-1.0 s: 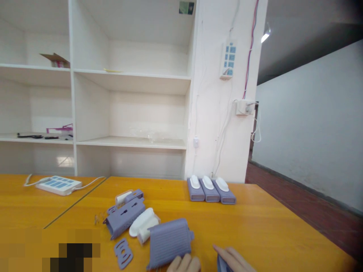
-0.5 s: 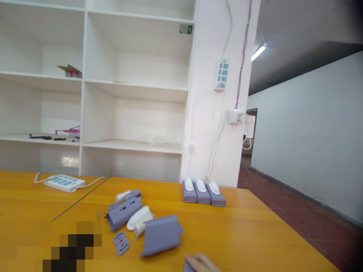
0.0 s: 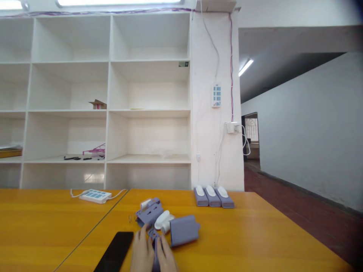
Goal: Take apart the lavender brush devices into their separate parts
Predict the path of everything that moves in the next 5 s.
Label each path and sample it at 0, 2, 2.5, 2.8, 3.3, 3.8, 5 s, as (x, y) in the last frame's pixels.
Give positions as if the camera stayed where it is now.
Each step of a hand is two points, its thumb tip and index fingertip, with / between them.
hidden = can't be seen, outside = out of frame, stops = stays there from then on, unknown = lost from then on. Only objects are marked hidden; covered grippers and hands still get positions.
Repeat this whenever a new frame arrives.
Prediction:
hollow lavender housing: (184, 230) outside outside outside outside outside (202, 271)
lavender end compartment: (156, 255) (157, 241) stops
left hand: (145, 235)/(148, 226) outside outside outside outside/(206, 254) outside/(207, 254) unknown

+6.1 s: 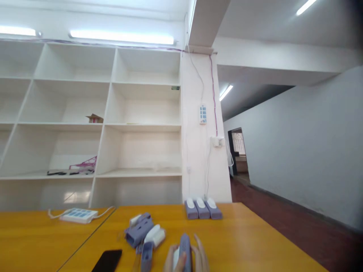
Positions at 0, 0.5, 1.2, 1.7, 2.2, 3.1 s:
hollow lavender housing: (185, 252) (191, 234) (189, 246) (190, 250) (191, 241) (192, 233)
white oval brush head: (176, 258) (184, 237) (183, 242) (182, 248) (176, 242) (168, 232)
left hand: (188, 245)/(188, 240) (198, 244)/(192, 224) (196, 254)/(191, 238) (195, 251)/(191, 244) unknown

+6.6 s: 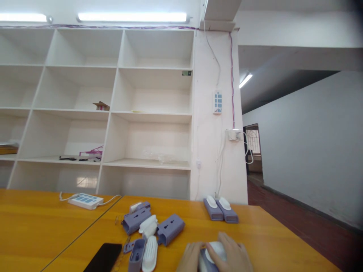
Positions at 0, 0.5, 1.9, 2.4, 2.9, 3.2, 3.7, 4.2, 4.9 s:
lavender device with white brush: (213, 258) (215, 267) (225, 263) (225, 263) (225, 264) (225, 263) (226, 270) outside (233, 267)
translucent pink cap: (200, 261) (198, 267) hidden hidden hidden hidden (178, 254) stops
small white cylinder: hidden hidden (208, 261) (208, 261) (208, 261) (208, 261) (209, 265) outside outside
left hand: outside/(208, 247) outside/(203, 250) (170, 258)/(173, 237) (170, 262)/(173, 238) (187, 265)/(188, 242) (180, 254)/(183, 237) outside/(212, 259) outside/(222, 270) outside
right hand: (212, 247)/(214, 241) (211, 256)/(215, 250) (228, 254)/(220, 247) (222, 252)/(225, 247) (220, 254)/(225, 245) (220, 258)/(223, 245) outside/(212, 255) outside/(216, 249) (213, 261)/(211, 258)

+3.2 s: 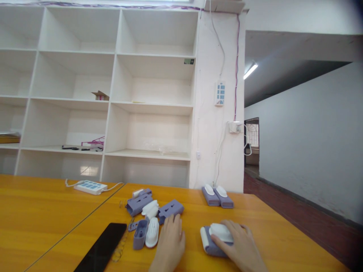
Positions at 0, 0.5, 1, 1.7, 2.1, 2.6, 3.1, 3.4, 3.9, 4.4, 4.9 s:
lavender device with white brush: (219, 240) (220, 245) (226, 249) (227, 242) (228, 244) (233, 242) stops
small white cylinder: (204, 238) (205, 241) (212, 248) (208, 247) (210, 254) (208, 244) (184, 226) (182, 224) (187, 228) (182, 221) (180, 219)
left hand: (179, 232)/(182, 218) (198, 255)/(208, 236) (206, 263)/(217, 245) (214, 255)/(210, 250) (209, 246)/(212, 242) (210, 243)/(208, 245) (184, 224)/(181, 223) (183, 226)/(181, 220) (184, 233)/(187, 221) (180, 226)/(181, 213) (181, 221)/(180, 212)
right hand: (215, 236)/(218, 225) (212, 251)/(208, 233) (221, 257)/(212, 228) (209, 238)/(207, 235) (208, 234)/(205, 236) (214, 234)/(211, 233) stops

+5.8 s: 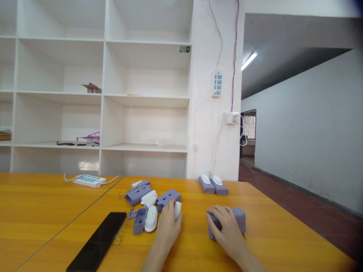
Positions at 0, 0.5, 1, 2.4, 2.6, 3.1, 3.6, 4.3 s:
lavender device with white brush: (227, 224) (227, 223) (222, 219) (207, 219) (205, 220) (200, 219) (199, 221) (187, 220)
small white cylinder: (178, 210) (173, 206) (167, 207) stops
left hand: (178, 213)/(176, 201) (172, 210)/(169, 204) (179, 207)/(176, 198) (193, 212)/(189, 208) (191, 211)/(188, 207) (185, 213)/(185, 206) (191, 213)/(187, 204) (182, 201)/(189, 209)
right hand: (209, 216)/(206, 215) (209, 216)/(206, 216) (219, 212)/(218, 207) (211, 214)/(213, 203) (216, 209)/(217, 204) (215, 226)/(210, 220) (212, 230)/(211, 224) (207, 242)/(196, 222)

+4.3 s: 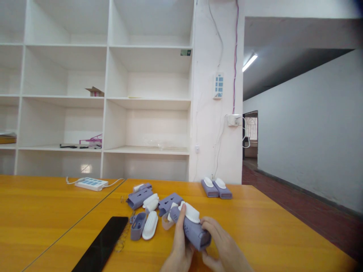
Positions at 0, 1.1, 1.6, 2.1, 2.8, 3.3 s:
left hand: (185, 205)/(192, 214) (185, 204)/(182, 199) stops
right hand: (211, 249)/(200, 227) (202, 224)/(199, 235) (207, 221)/(206, 229) (207, 229)/(202, 229) (207, 225)/(204, 229) (206, 226)/(201, 227)

